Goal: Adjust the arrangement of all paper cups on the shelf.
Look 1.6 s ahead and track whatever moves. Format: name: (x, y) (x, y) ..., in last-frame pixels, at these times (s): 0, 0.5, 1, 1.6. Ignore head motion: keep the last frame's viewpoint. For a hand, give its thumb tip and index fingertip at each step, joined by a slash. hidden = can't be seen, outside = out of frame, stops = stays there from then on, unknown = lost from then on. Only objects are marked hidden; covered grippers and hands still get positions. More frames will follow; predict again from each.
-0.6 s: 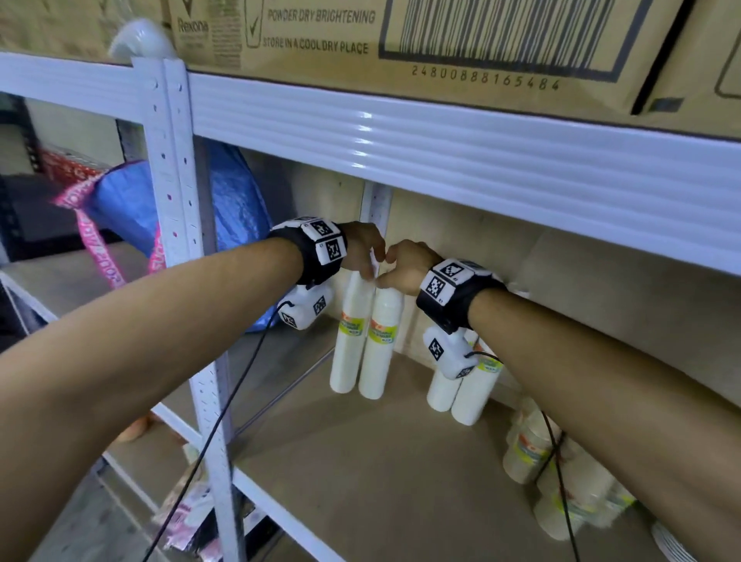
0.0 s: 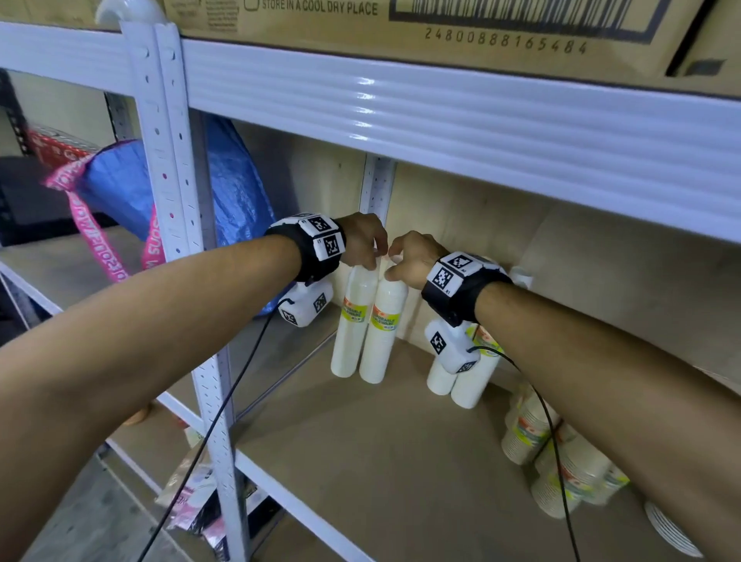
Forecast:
sleeve of white paper cups: (353, 317) (397, 339) (443, 348) (452, 352)
sleeve of white paper cups: (383, 326) (430, 348) (477, 364) (485, 370)
left hand: (372, 265)/(384, 252) (420, 282)/(433, 273) (470, 295)/(485, 284) (479, 302)/(492, 290)
right hand: (388, 274)/(392, 256) (438, 291)/(444, 271) (487, 309)/(492, 294) (496, 316)/(499, 301)

